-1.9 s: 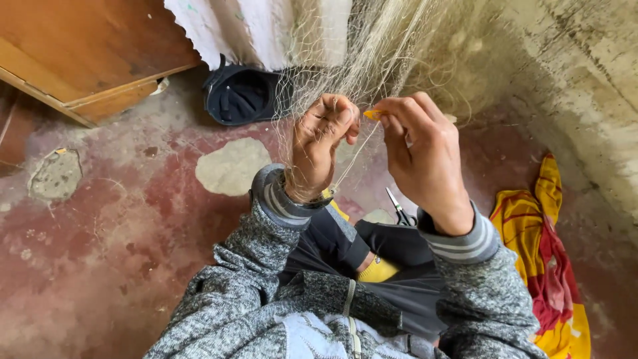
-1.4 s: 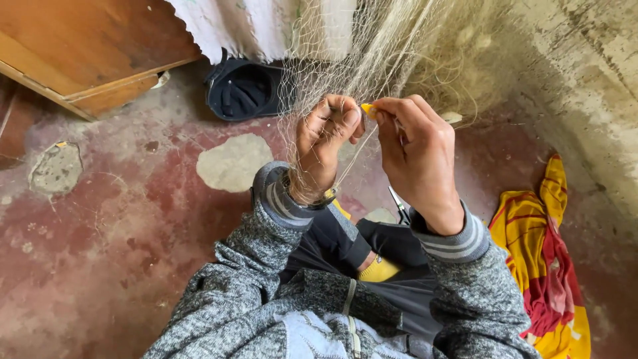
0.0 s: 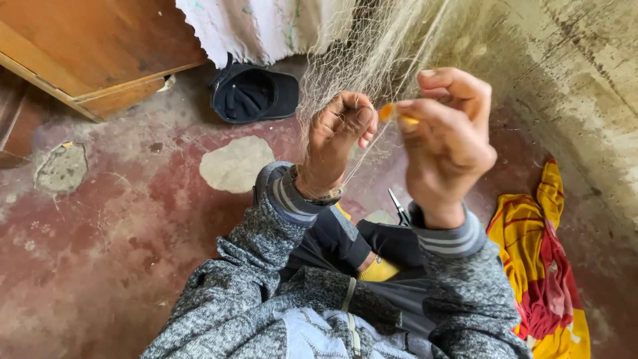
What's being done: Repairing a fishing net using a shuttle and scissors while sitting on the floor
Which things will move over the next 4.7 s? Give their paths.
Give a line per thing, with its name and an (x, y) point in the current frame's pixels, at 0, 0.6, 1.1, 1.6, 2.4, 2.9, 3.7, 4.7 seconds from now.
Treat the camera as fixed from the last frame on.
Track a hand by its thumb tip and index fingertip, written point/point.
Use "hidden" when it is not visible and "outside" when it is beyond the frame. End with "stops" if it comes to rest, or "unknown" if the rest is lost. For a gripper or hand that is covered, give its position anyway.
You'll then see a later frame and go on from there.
pale nylon fishing net: (371, 52) (373, 54) (369, 55) (370, 56) (362, 57) (364, 59) (358, 58) (358, 59)
yellow netting shuttle: (399, 116) (399, 127) (446, 145) (429, 105) (377, 114) (386, 122) (386, 129) (385, 129)
right hand: (400, 110)/(407, 103) (406, 126)/(402, 126) (451, 138)/(446, 139) (435, 109)/(416, 103) (389, 117)/(378, 111) (379, 118)/(374, 115) (376, 122)/(371, 120) (376, 125)/(371, 123)

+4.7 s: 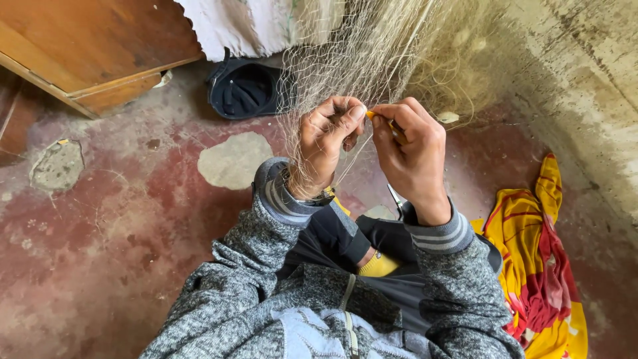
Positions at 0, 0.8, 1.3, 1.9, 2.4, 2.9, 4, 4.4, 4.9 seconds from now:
pale nylon fishing net: (359, 52) (361, 52) (363, 51) (359, 50) (361, 52) (358, 52) (374, 53) (367, 39) (369, 13)
yellow netting shuttle: (387, 123) (387, 126) (391, 128) (363, 113) (464, 151) (388, 144) (376, 164) (407, 208) (428, 262)
left hand: (358, 110)/(363, 111) (360, 109)/(364, 110) (362, 111)/(366, 115) (356, 110)/(361, 108) (351, 109)/(354, 116) (349, 113)/(349, 121) (375, 109)/(373, 109) (323, 93)/(348, 105) (289, 93)/(329, 106)
right hand: (377, 119)/(372, 117) (376, 119)/(371, 115) (383, 119)/(395, 101) (367, 114)/(358, 107) (489, 131)/(484, 132) (370, 144)/(362, 134) (372, 161)/(354, 157) (398, 175)/(385, 161) (379, 198)/(364, 197)

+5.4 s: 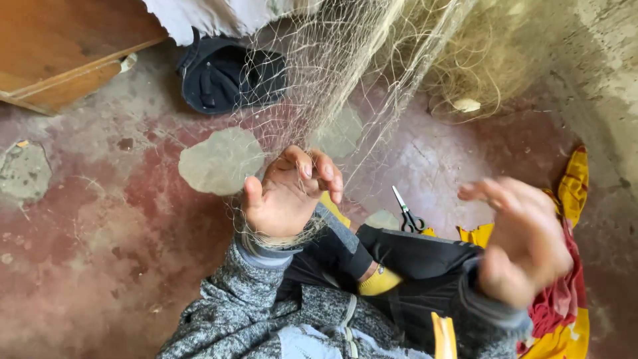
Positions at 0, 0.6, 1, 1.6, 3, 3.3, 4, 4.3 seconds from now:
pale nylon fishing net: (359, 65) (363, 69) (367, 76) (373, 86) (368, 81) (376, 88) (439, 117) (449, 109)
black-handled scissors: (407, 212) (399, 196) (377, 222) (407, 237) (420, 190) (378, 209) (440, 311) (440, 311)
left hand: (251, 181)/(306, 177) (268, 184)/(322, 175) (271, 190)/(328, 181) (283, 199)/(333, 192) (236, 164)/(307, 154) (234, 179)/(313, 162) (305, 224)/(354, 164) (318, 205)/(321, 180)
right hand: (490, 257)/(504, 200) (397, 203)/(405, 197) (373, 230)/(371, 218) (392, 250)/(414, 213) (414, 207)/(421, 189) (387, 212)/(390, 203) (442, 264)/(432, 258) (448, 276)/(445, 260)

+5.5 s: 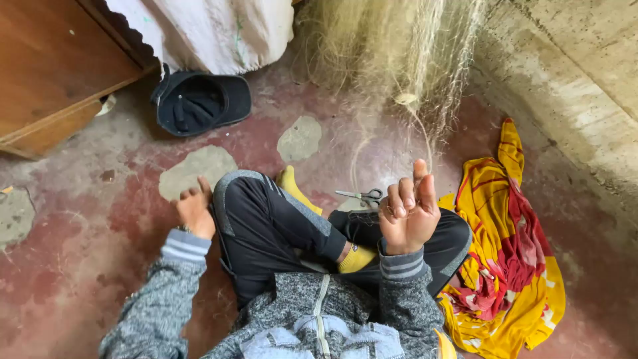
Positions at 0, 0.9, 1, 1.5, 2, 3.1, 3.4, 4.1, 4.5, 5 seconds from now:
pale nylon fishing net: (394, 60) (377, 67) (373, 68) (370, 67) (374, 70) (370, 70) (371, 72) (380, 74) (380, 103) (336, 118)
left hand: (199, 200)/(199, 177) (332, 181)/(333, 175) (333, 184)/(335, 178) (343, 200)/(334, 193) (337, 197)/(332, 193) (334, 201)/(329, 202) (334, 205)/(331, 202) (283, 201)/(284, 191) (394, 194)/(399, 155) (243, 169)/(349, 164)
right hand: (431, 180)/(419, 160) (329, 199)/(336, 162) (330, 195)/(336, 164) (332, 192)/(329, 171) (335, 194)/(327, 175) (331, 201)/(323, 180) (329, 200)/(325, 181) (401, 179)/(389, 158) (412, 208)/(397, 181) (413, 205)/(379, 176)

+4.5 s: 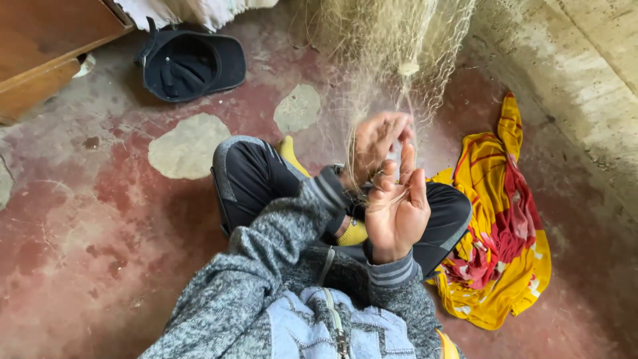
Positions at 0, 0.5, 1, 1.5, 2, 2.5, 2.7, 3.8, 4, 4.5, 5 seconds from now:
pale nylon fishing net: (394, 60) (351, 69) (344, 46) (364, 32) (370, 39) (371, 45) (373, 46) (401, 38) (397, 41) (386, 28) (358, 35)
left hand: (404, 158)/(409, 119) (254, 120)/(369, 115) (207, 117)/(303, 105) (226, 103)/(302, 83) (216, 104)/(293, 96) (228, 120)/(286, 137) (239, 112)/(287, 128) (332, 133)/(351, 136) (362, 166)/(372, 165) (297, 75)/(378, 49) (263, 100)/(347, 84)
right hand: (421, 173)/(407, 145) (422, 170)/(388, 139) (456, 117)/(425, 95) (446, 144)/(422, 130) (456, 140)/(437, 132) (452, 144)/(430, 136) (449, 141)/(430, 133) (422, 139)/(406, 136) (407, 139)/(394, 136) (408, 149)/(397, 130) (399, 136)/(375, 123)

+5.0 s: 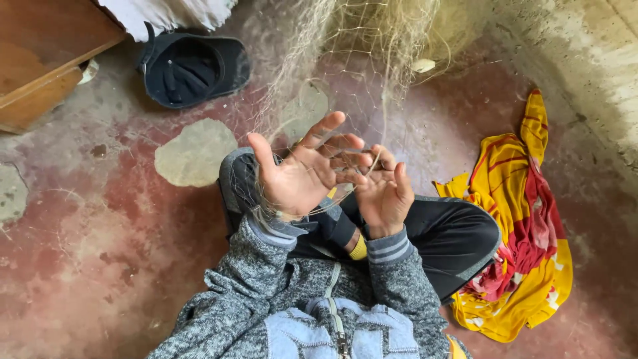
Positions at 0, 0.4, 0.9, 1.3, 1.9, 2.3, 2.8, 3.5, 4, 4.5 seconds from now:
pale nylon fishing net: (354, 60) (339, 63) (335, 77) (343, 85) (336, 89) (317, 76) (314, 82) (315, 86) (308, 84) (305, 87)
black-handled scissors: (366, 175) (366, 175) (366, 175) (366, 175) (366, 175) (356, 174) (356, 169) (378, 225) (346, 251) (328, 238)
left hand: (249, 138)/(341, 118) (239, 136)/(317, 119) (257, 153)/(337, 162) (311, 184)/(320, 187) (264, 170)/(310, 172) (239, 172)/(292, 164) (229, 177)/(292, 168) (233, 191)/(296, 173) (237, 198)/(297, 176) (243, 201)/(303, 177)
right hand: (401, 165)/(376, 149) (378, 152)/(374, 153) (359, 182)/(358, 180) (390, 167)/(384, 158) (364, 166)/(365, 152) (369, 167)/(372, 170) (360, 172)/(359, 165) (401, 240)/(374, 188) (350, 259)/(350, 212) (340, 234)/(345, 198)

